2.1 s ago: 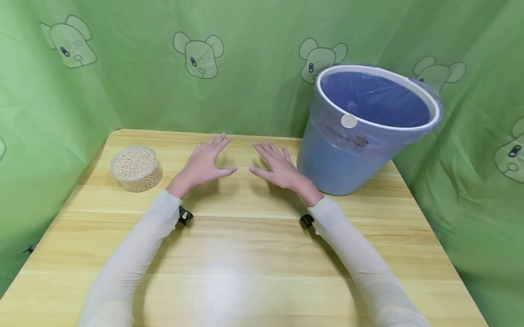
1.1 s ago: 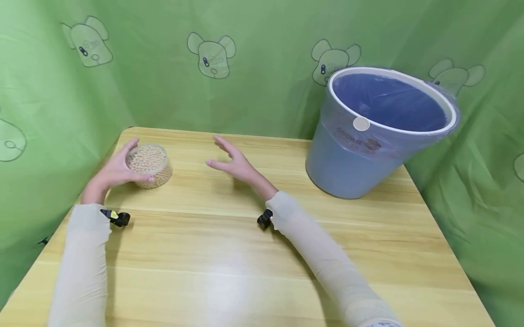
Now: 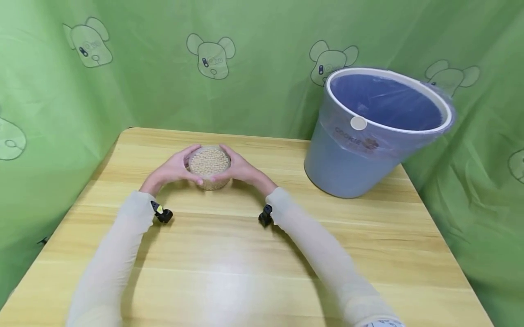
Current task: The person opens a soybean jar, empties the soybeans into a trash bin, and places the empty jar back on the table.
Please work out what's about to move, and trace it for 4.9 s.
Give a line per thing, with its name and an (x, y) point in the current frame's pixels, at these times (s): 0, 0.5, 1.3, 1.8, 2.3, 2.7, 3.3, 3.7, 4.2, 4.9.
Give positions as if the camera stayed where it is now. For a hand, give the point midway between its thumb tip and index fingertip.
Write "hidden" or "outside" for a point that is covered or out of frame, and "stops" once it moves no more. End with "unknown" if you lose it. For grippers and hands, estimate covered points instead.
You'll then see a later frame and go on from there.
clear plastic soybean jar: (210, 169) (240, 152) (273, 123) (267, 120) (266, 122) (265, 122) (264, 123) (266, 122) (264, 127) (263, 125)
round translucent jar lid: (209, 161) (239, 143) (273, 111) (267, 109) (268, 116) stops
left hand: (215, 162) (245, 145) (278, 120) (275, 118) (275, 124) (275, 124) (273, 124) (274, 125) stops
right hand: (229, 161) (259, 144) (295, 111) (291, 113) (281, 118) (280, 119) (277, 122) (279, 120) (275, 126) (278, 121)

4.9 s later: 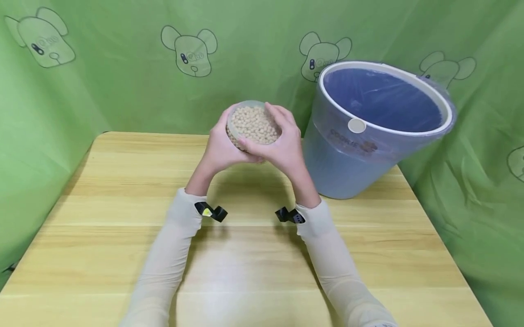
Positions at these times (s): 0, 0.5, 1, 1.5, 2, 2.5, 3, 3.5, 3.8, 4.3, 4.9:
clear plastic soybean jar: (251, 131) (250, 134) (250, 134) (249, 145) (246, 145) (229, 129) (213, 121) stops
round translucent jar lid: (254, 124) (251, 124) (253, 127) (251, 135) (259, 124) (268, 113) (261, 122) (256, 149) (256, 159) (257, 166) (257, 168)
left hand: (265, 130) (260, 131) (264, 132) (260, 141) (258, 138) (240, 125) (224, 117) stops
right hand: (268, 123) (266, 126) (263, 125) (261, 136) (271, 125) (280, 113) (273, 121) (268, 146) (269, 155) (270, 164) (270, 167)

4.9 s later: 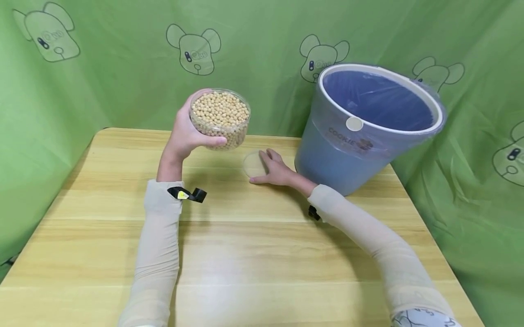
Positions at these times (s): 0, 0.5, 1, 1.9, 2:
right hand: (269, 165) (268, 163) (272, 133) (360, 111) (362, 112)

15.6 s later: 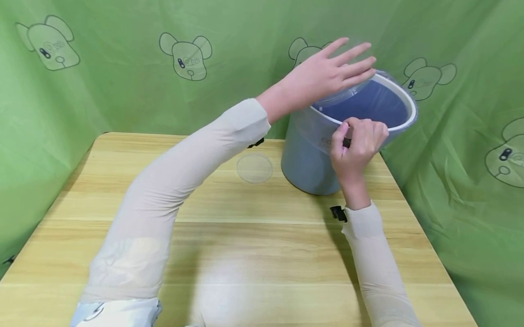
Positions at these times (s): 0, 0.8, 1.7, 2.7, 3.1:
clear plastic soybean jar: (344, 88) (347, 68) (343, 70) (343, 57) (330, 58)
left hand: (365, 69) (367, 54) (366, 55) (364, 46) (346, 45)

